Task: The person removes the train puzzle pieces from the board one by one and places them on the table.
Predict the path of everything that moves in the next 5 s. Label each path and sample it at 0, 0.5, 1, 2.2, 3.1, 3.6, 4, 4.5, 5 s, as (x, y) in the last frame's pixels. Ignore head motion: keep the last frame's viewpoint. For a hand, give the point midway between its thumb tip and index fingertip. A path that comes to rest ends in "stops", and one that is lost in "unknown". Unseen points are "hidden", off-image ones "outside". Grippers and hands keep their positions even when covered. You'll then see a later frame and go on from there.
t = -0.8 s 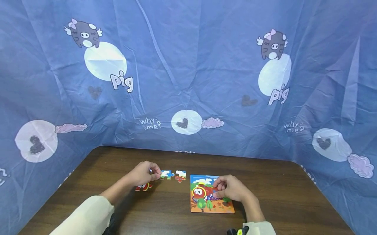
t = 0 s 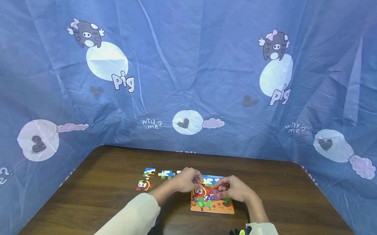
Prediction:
red train body puzzle piece with blue wheel: (210, 193) (211, 193) (211, 193) (211, 192) (210, 191) (209, 191) (208, 191) (199, 187) (185, 185)
left hand: (200, 182) (205, 188) (204, 188) (204, 188) (204, 185) (202, 184) (202, 183) (192, 179) (178, 176)

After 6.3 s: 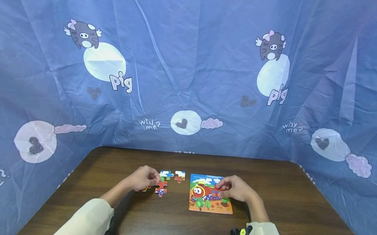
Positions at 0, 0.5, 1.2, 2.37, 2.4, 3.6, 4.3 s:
left hand: (158, 179) (159, 179) (161, 179) (210, 189) (210, 190) stops
right hand: (214, 188) (214, 188) (215, 188) (216, 188) (216, 188) (222, 187) (221, 188)

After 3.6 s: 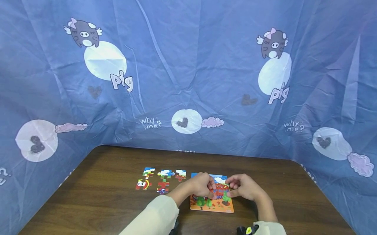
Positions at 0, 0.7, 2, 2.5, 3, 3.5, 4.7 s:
red train carriage puzzle piece with green edge: (223, 191) (223, 191) (222, 191) (222, 192) (221, 190) (221, 190) (200, 179)
left hand: (212, 190) (213, 190) (213, 191) (212, 190) (211, 187) (212, 187) (191, 176)

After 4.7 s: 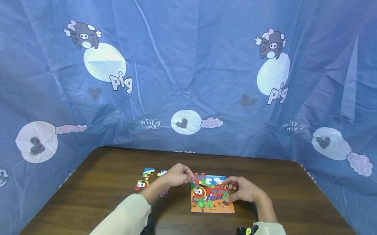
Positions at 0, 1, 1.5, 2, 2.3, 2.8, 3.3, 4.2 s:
red train carriage puzzle piece with green edge: (199, 180) (180, 186) stops
left hand: (191, 176) (171, 183) (170, 184) (172, 183) (179, 184) (195, 196) stops

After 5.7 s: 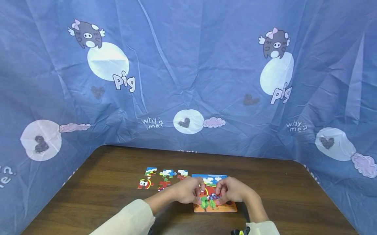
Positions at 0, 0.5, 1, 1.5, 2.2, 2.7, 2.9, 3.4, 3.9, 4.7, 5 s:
corner puzzle piece with green tree: (202, 203) (196, 198) (173, 196) (151, 200) (138, 202) stops
left hand: (200, 193) (191, 187) (171, 186) (150, 189) (141, 192) (141, 191) (142, 191) (164, 185) (195, 190) (209, 198) (209, 197)

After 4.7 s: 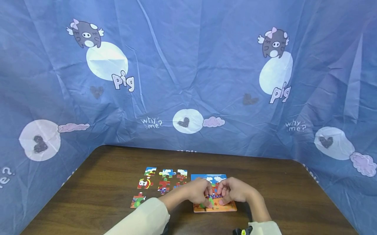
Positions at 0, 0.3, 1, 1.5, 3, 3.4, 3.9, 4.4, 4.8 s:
orange edge puzzle piece with tree and star: (214, 204) (214, 204) (213, 203) (208, 197) (165, 202) (162, 205) stops
left hand: (208, 197) (208, 197) (206, 195) (201, 189) (163, 193) (160, 195) (161, 195) (168, 191) (185, 190)
right hand: (217, 194) (217, 194) (217, 194) (217, 195) (217, 192) (217, 191) (220, 189) (222, 182) (225, 183)

